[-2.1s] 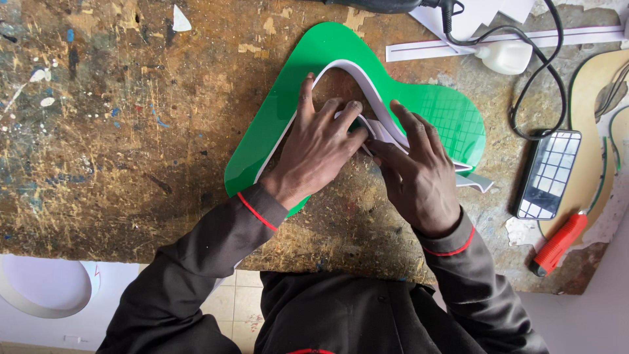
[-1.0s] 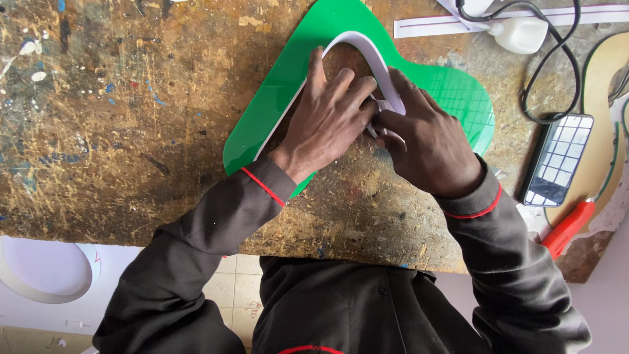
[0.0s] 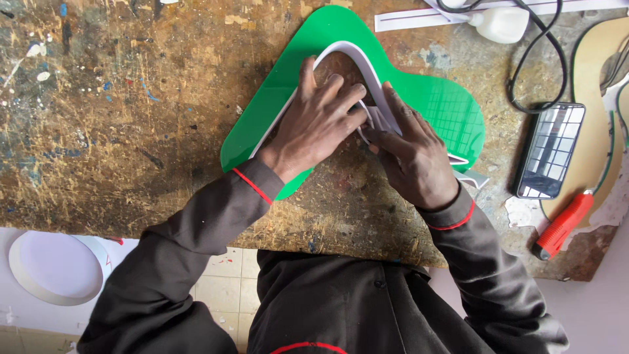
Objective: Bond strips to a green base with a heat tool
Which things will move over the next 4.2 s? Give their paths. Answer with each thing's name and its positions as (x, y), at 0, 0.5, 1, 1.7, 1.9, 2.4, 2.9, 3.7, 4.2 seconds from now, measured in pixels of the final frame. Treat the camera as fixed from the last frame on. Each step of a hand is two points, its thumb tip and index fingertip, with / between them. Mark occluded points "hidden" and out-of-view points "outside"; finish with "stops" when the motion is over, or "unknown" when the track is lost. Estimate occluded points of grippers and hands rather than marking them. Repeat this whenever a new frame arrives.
green acrylic letter base: (389, 75) (392, 76) (391, 76) (398, 81) (399, 83) (401, 78) (401, 80) (404, 89) (409, 90)
bent white plastic strip: (379, 106) (381, 108) (381, 109) (382, 111) (381, 113) (380, 112) (381, 105) (382, 113) (385, 119)
left hand: (349, 117)/(353, 115) (353, 111)/(350, 118) (353, 117)/(355, 122) (347, 120)/(358, 123) (345, 122)/(358, 123) (340, 120)/(359, 121) (336, 119)/(359, 115) (336, 119)/(363, 120) (348, 119)/(363, 121)
right hand: (375, 143)/(362, 131) (371, 145)/(363, 132) (371, 142)/(365, 137) (377, 146)/(369, 141) (377, 147)/(370, 142) (378, 149)/(372, 142) (382, 151)/(374, 137) (394, 150)/(384, 134) (398, 152)/(388, 134)

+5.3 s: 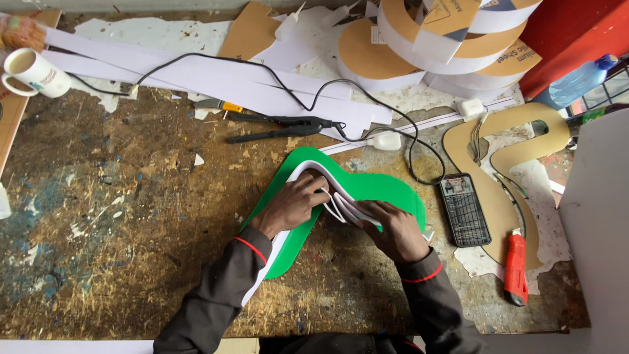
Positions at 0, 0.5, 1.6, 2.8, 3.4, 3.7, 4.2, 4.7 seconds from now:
green acrylic letter base: (350, 183) (371, 166) (458, 156) (406, 163) (326, 188) (322, 185) stops
bent white plastic strip: (340, 201) (363, 190) (447, 182) (397, 190) (320, 211) (320, 207) stops
left hand: (308, 201)/(325, 205) (332, 188)/(349, 194) (415, 179)/(425, 185) (360, 187)/(376, 193) (291, 216)/(304, 214) (302, 213)/(305, 212) stops
right hand: (364, 224)/(356, 204) (390, 222)/(385, 193) (470, 210)/(471, 195) (417, 216)/(414, 213) (334, 228)/(329, 223) (323, 224)/(313, 220) stops

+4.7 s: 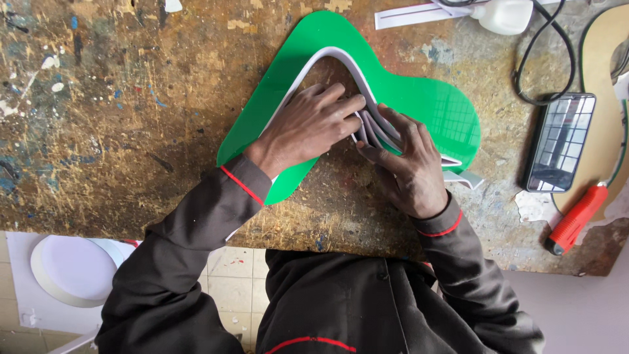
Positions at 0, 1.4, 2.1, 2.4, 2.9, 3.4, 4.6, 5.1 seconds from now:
bent white plastic strip: (371, 122) (369, 124) (370, 126) (371, 127) (370, 125) (371, 116) (363, 100) (363, 112)
left hand: (343, 125)/(347, 130) (342, 125)/(350, 130) (336, 116)/(347, 119) (327, 125)/(339, 124) (338, 120)/(345, 125) (338, 124)/(351, 127) stops
right hand: (372, 157)/(358, 149) (372, 156)/(358, 148) (372, 157)/(357, 148) (373, 158)/(359, 146) (371, 157)/(359, 148) (367, 157)/(358, 136) (357, 156)/(358, 146) (356, 151)/(356, 142)

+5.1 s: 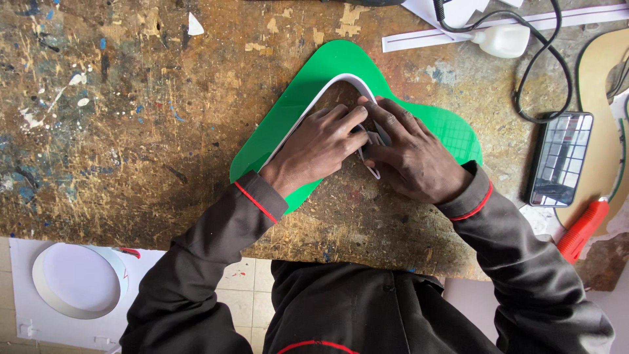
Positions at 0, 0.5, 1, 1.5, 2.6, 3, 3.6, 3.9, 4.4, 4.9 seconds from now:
green acrylic letter base: (389, 96) (386, 97) (387, 96) (385, 97) (400, 121) (401, 120) (406, 120) (403, 102) (394, 95) (406, 106)
bent white plastic strip: (371, 126) (370, 118) (370, 108) (369, 106) (377, 149) (375, 148) (380, 148) (390, 141) stops
black corded flat-iron heat tool: (374, 2) (374, 2) (374, 2) (374, 2) (374, 2) (374, 2) (374, 2) (374, 2) outside (532, 26)
right hand: (365, 163)/(365, 155) (360, 160)/(367, 151) (369, 160)/(366, 153) (366, 157)/(366, 151) (384, 168)/(381, 161) (368, 176)/(375, 171) (374, 179)/(382, 164) (405, 142)/(404, 122) outside (567, 21)/(574, 14)

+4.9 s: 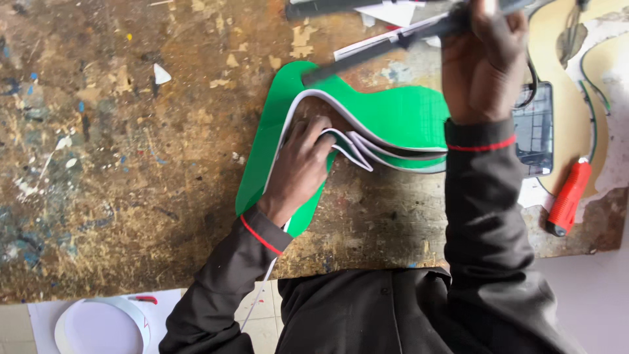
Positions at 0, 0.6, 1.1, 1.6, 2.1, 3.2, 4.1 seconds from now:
green acrylic letter base: (366, 108) (367, 103) (367, 97) (363, 94) (358, 86) (352, 84) (352, 83)
bent white plastic strip: (356, 144) (356, 134) (359, 130) (357, 128) (352, 120) (349, 117) (347, 115)
black corded flat-iron heat tool: (432, 22) (518, 140) (418, 180) (350, 171) (313, 91) (298, 48) (314, 71)
left hand: (321, 149)/(328, 146) (326, 143)/(330, 147) (329, 138)/(332, 143) (328, 141)/(333, 141) (336, 139)/(332, 140) (322, 136)/(332, 133) (323, 137)/(331, 135)
right hand: (481, 7)/(486, 0) (527, 208)/(526, 179) (450, 254)/(473, 200) (406, 261)/(433, 197) (383, 215)/(388, 148) (381, 149)/(377, 134) (380, 154)/(378, 149)

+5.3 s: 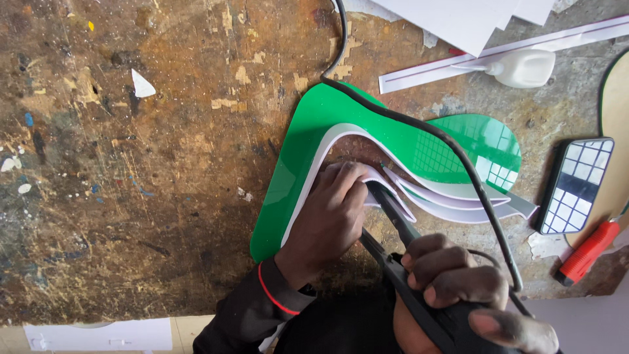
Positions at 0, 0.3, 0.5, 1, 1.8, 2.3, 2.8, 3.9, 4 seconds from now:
green acrylic letter base: (399, 136) (406, 141) (416, 147) (419, 148) (414, 147) (408, 142) (409, 142) (403, 139) (403, 141)
bent white plastic strip: (389, 175) (393, 180) (396, 182) (397, 186) (394, 181) (391, 175) stops
black corded flat-iron heat tool: (432, 295) (456, 335) (465, 353) outside (458, 323) (434, 282) (441, 281) (424, 277) (420, 278)
left hand: (354, 196)/(368, 192) (360, 204)/(368, 194) (363, 201)/(366, 198) (369, 204)/(368, 195) (355, 199)/(362, 204) (356, 200)/(358, 207) stops
right hand: (479, 341)/(476, 322) outside/(488, 348) outside/(478, 338) outside/(483, 343) outside/(497, 353) (490, 331)/(452, 319) (499, 323)/(477, 317) (469, 317)/(451, 316) (462, 318)/(436, 312)

